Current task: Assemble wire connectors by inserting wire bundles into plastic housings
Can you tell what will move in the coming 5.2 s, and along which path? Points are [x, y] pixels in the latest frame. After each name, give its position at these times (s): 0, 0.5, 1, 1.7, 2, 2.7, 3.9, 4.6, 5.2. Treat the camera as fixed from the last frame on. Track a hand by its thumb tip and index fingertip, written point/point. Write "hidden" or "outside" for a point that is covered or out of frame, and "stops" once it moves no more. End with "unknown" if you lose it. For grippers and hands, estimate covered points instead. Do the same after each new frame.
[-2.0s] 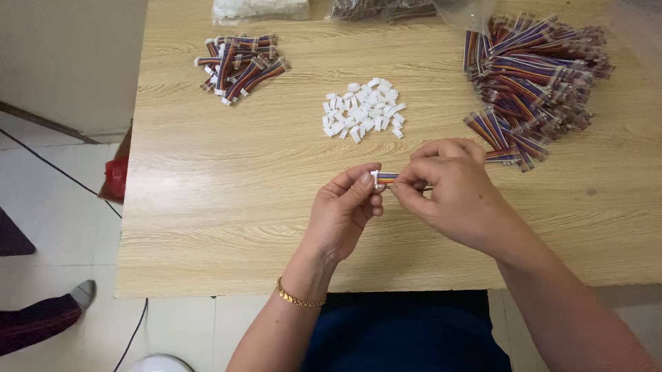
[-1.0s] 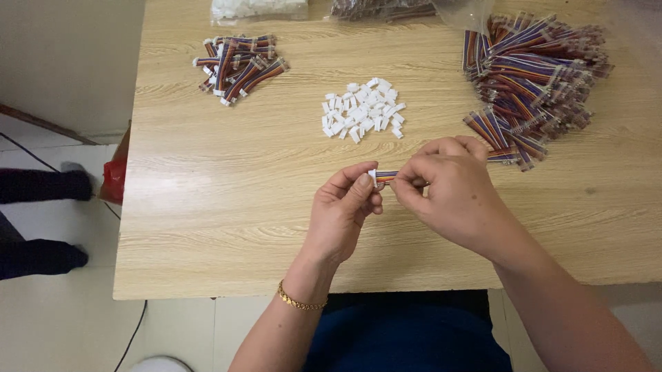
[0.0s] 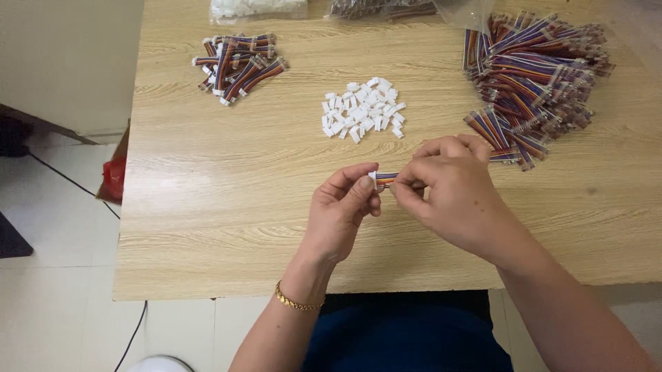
multicolored wire bundle with white housing: [390, 180] [391, 178] [392, 179] [391, 181] [390, 178] [385, 177] [261, 142] stops
multicolored wire bundle: [502, 156] [502, 156] [502, 156] [502, 156] [502, 156] [502, 156] [493, 152] [442, 193] [416, 205]
left hand: [370, 181]/[375, 168] [371, 179]/[377, 168] [373, 182]/[380, 170] [375, 185]/[380, 171] [376, 182]/[380, 168] [375, 183]/[377, 170] [318, 180]/[312, 162] [426, 199]/[428, 185] [417, 209]/[423, 212]
right hand: [395, 186]/[404, 197] [393, 189]/[402, 196] [396, 187]/[405, 194] [396, 189]/[403, 195] [394, 184]/[402, 194] [390, 186]/[396, 192] [500, 158]/[514, 144] [444, 178]/[441, 175] [425, 183]/[422, 180]

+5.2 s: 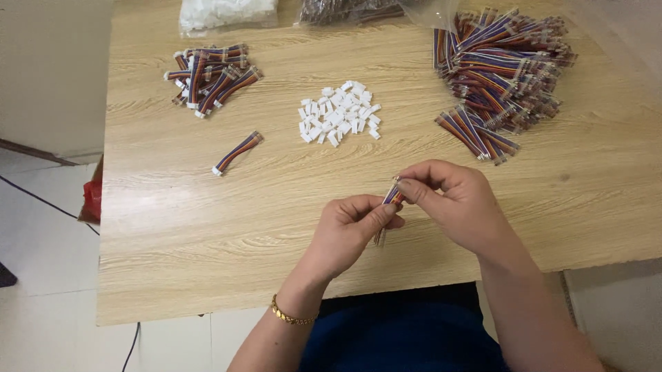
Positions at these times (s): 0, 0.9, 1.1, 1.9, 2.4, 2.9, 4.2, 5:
multicolored wire bundle: [389, 205] [399, 196] [397, 198] [388, 209] [387, 208] [379, 210] [416, 177] [419, 176]
left hand: [394, 208]/[401, 210] [380, 208]/[389, 215] [375, 213]/[382, 219] [380, 210]/[377, 218] [377, 213]/[375, 209] [371, 212]/[372, 210] [379, 150]/[368, 144] [374, 150]/[364, 138]
right hand: [400, 182]/[398, 178] [421, 179]/[420, 167] [419, 180]/[418, 166] [388, 206]/[385, 203] [386, 202]/[392, 208] [383, 205]/[383, 212] [414, 177]/[410, 187] [411, 178]/[408, 185]

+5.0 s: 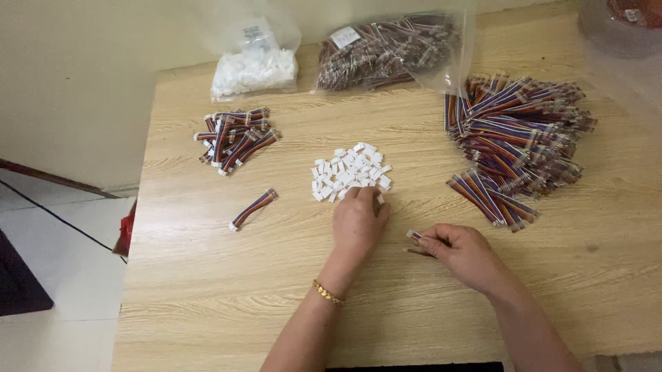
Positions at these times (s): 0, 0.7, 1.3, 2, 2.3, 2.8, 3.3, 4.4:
multicolored wire bundle: [427, 244] [396, 259] [385, 274] [383, 267] stops
white plastic connector housing: hidden [364, 248] [362, 260] stops
left hand: [386, 208]/[376, 195] [361, 253]/[364, 234] [357, 264]/[365, 246] [360, 264]/[366, 248] [359, 266]/[365, 250] [360, 267]/[364, 252] [360, 264]/[365, 248] [365, 263]/[368, 247]
right hand: [422, 241]/[419, 248] [391, 257]/[393, 266] [383, 273]/[381, 281] [385, 269]/[386, 277] [383, 270]/[392, 280] [385, 269]/[392, 276] [386, 267]/[396, 272] [390, 266]/[395, 275]

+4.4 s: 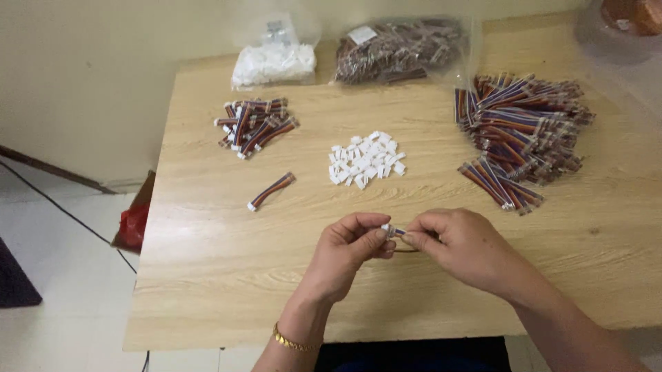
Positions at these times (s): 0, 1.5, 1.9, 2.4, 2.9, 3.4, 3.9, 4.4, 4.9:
left hand: [385, 233]/[387, 220] [388, 239]/[389, 226] [389, 242]/[390, 228] [390, 242]/[392, 228] [389, 239]/[391, 225] [391, 243]/[393, 229] [391, 241]/[393, 226] [392, 242]/[394, 228] [396, 244]/[396, 228]

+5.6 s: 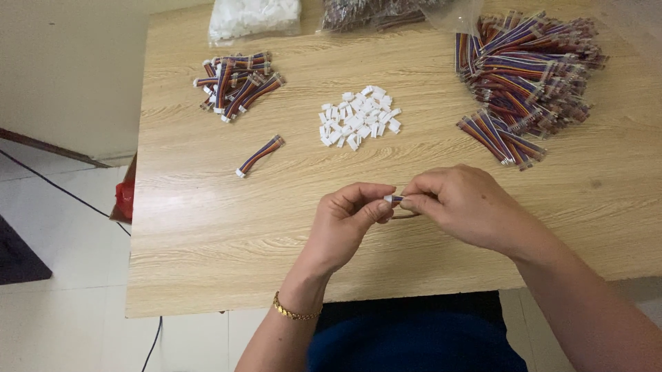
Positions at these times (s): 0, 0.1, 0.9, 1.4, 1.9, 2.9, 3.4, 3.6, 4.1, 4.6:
multicolored wire bundle: [404, 203] [403, 201] [401, 201] [399, 197] [408, 170] [393, 175] [394, 174] [395, 175] [396, 182] [393, 182]
white plastic connector housing: [388, 199] [386, 197] [386, 196] [384, 192] [388, 163] [376, 167] [377, 168] [378, 169] [375, 177] [375, 179]
left hand: [391, 204]/[393, 189] [388, 204]/[390, 188] [388, 202]/[389, 191] [388, 194]/[389, 186] [362, 176]/[370, 172] [378, 178]/[380, 179] [379, 183]/[381, 183] [380, 182]/[382, 184] [374, 178]/[372, 167] [370, 180]/[379, 170]
right hand: [410, 198]/[412, 207] [407, 195]/[406, 207] [405, 200]/[409, 209] [403, 191]/[414, 205] [404, 169]/[402, 178] [391, 180]/[385, 180] [394, 184]/[392, 186] [393, 184]/[392, 187] [392, 191]/[397, 197] [398, 196]/[407, 202]

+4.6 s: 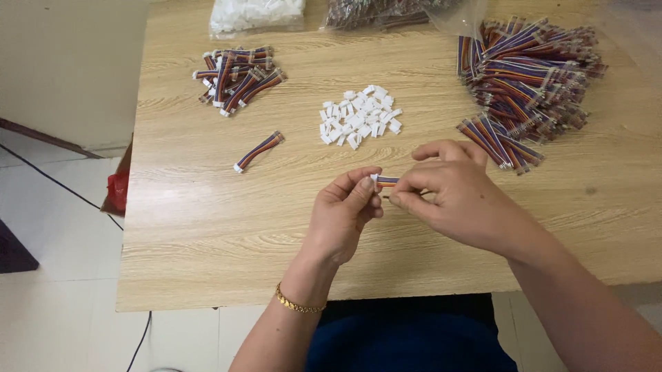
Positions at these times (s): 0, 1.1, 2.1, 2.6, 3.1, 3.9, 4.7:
multicolored wire bundle: [393, 183] [392, 183] [392, 184] [391, 183] [387, 184] [389, 184] [271, 154]
white plastic connector housing: [374, 180] [374, 181] [375, 181] [376, 181] [374, 182] [376, 180] [249, 170]
left hand: [370, 180]/[379, 171] [370, 181]/[377, 173] [372, 183]/[376, 171] [376, 184]/[379, 172] [374, 186]/[375, 174] [378, 185]/[379, 172] [247, 170]/[242, 167]
right hand: [398, 198]/[406, 204] [398, 191]/[406, 202] [397, 190]/[406, 202] [395, 190]/[401, 199] [393, 189]/[400, 200] [394, 191]/[403, 200] [496, 167]/[505, 152]

